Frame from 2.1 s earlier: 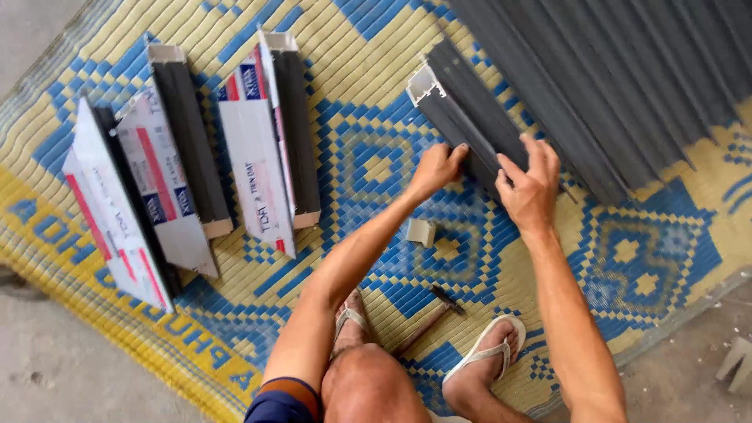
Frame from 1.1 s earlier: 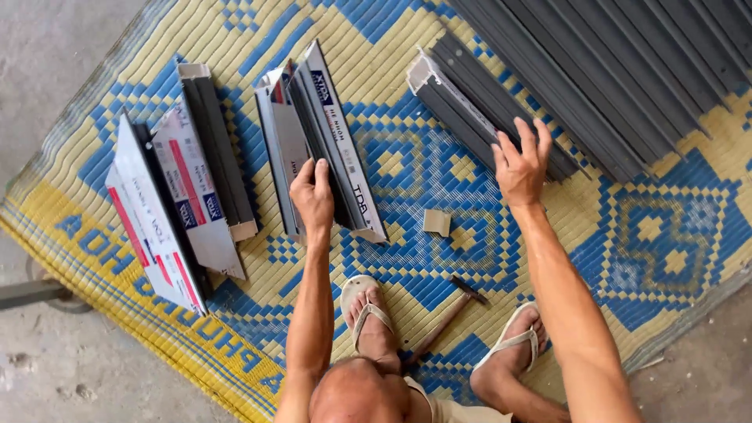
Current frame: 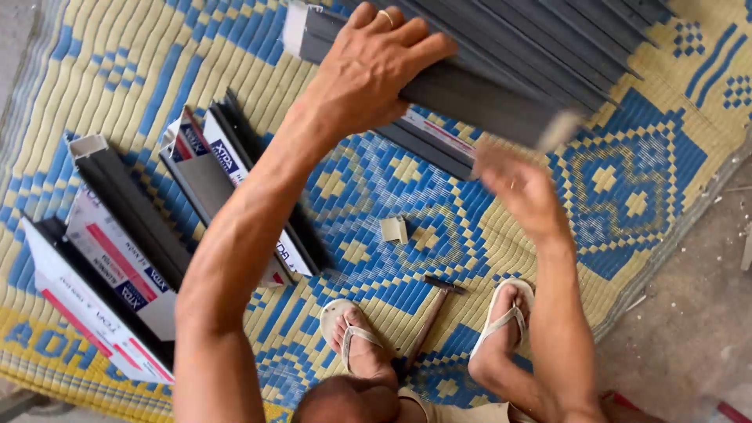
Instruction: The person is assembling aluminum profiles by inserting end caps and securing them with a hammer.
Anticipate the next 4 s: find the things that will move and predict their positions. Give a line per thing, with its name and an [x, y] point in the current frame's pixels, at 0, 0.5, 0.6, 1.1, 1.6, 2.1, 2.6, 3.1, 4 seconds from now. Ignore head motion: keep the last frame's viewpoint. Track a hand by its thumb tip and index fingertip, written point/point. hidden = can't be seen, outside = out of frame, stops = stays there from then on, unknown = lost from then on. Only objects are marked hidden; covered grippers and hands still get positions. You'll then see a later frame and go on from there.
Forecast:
short dark mitered aluminum profile: [417, 139] [406, 130] [408, 130] [388, 104] [398, 115] stops
short dark mitered aluminum profile with XTDA label: [261, 194] [261, 194] [261, 194] [261, 194] [266, 193] [347, 158] [384, 181] [543, 204] [408, 174]
left hand: [410, 86]/[444, 48] [420, 111]/[438, 75] [420, 109]/[436, 67] [362, 88]/[362, 77] [289, 201]/[232, 183] [377, 163]/[349, 172] [391, 194]/[378, 193] [483, 217]/[468, 170] [376, 200]/[390, 155]
right hand: [484, 172]/[479, 154] [446, 163]/[455, 141] [445, 153]/[450, 137] [442, 125]/[439, 121] [409, 189]/[421, 167] [416, 223]/[410, 173] [451, 247]/[447, 190] [570, 245]/[579, 193] [520, 208]/[533, 168]

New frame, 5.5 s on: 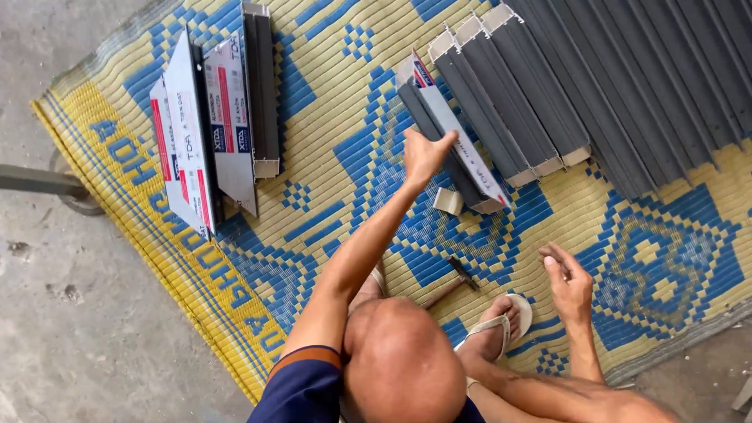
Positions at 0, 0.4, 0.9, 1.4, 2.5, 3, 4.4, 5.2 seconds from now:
short dark mitered aluminum profile: [262, 92] [262, 92] [352, 135] [383, 126] [539, 97] stops
short mitered aluminum profile with red-striped film: [230, 118] [230, 118] [230, 118] [230, 118] [230, 118] [230, 118] [230, 118] [327, 132]
short mitered aluminum profile with white TDA film: [190, 129] [190, 129] [190, 129] [190, 129] [190, 129] [195, 129] [502, 114] [502, 114]
small metal corner connector: [448, 201] [448, 201] [448, 201] [466, 208] [430, 239] [415, 241] hidden [422, 244]
left hand: [461, 133]/[421, 137] [412, 103]/[390, 99] [327, 166]/[333, 130] [364, 140]/[390, 128] [486, 89]/[518, 53] [215, 131]/[166, 112] [473, 108]/[475, 93] [337, 148]/[331, 149]
right hand: [548, 260]/[548, 245] [552, 266]/[553, 251] [532, 269]/[532, 253] [454, 215]/[461, 211] [431, 252]/[437, 243] [411, 249]/[426, 239] [407, 254]/[415, 226] [410, 253]/[423, 235]

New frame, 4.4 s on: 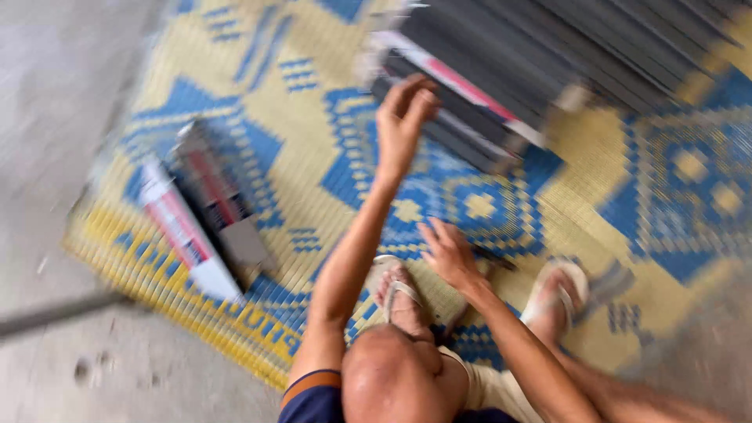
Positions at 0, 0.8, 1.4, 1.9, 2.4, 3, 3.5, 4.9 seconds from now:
short mitered aluminum profile with red-striped film: [223, 194] [295, 177] [441, 110] [433, 113] stops
short mitered aluminum profile with red-striped film: [188, 233] [188, 233] [188, 233] [203, 231] [373, 167] [418, 148] [426, 179] [426, 179]
small metal corner connector: hidden [435, 242] [438, 243] [437, 242] [506, 229] [471, 219] [402, 219] [258, 245]
left hand: [425, 97]/[422, 79] [310, 187]/[306, 189] [443, 115]/[415, 117] [207, 226]/[180, 233] [371, 172]/[370, 177] [400, 143]/[403, 153] [399, 220]/[392, 197] [329, 110]/[366, 72]
right hand: [426, 252]/[423, 224] [428, 250]/[435, 229] [430, 249]/[434, 230] [433, 249]/[433, 232] [502, 231]/[510, 216] [467, 218]/[476, 204] [442, 225]/[449, 204] [659, 158]/[652, 142]

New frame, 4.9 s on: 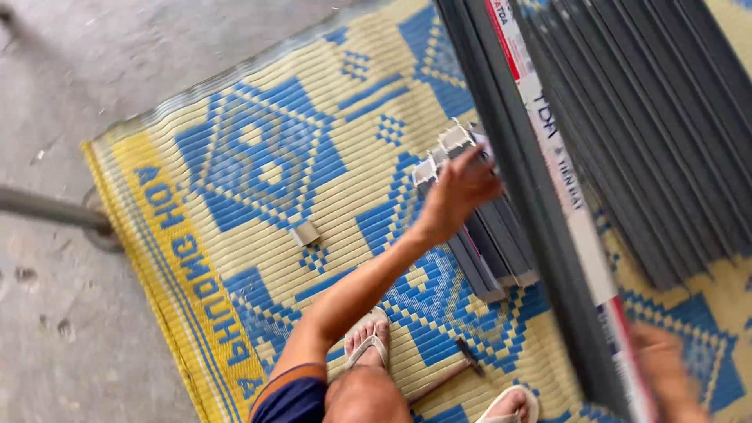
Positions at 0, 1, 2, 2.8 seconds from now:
long dark aluminum profile: [546, 188] [436, 197] [438, 181] [426, 175]
left hand: [452, 164]/[483, 153] [404, 93]/[423, 108] [425, 90]/[432, 108] [410, 87]/[421, 103]
right hand: [640, 329]/[637, 314] [460, 249]/[408, 239] [441, 230]/[395, 224] [435, 231]/[383, 221]

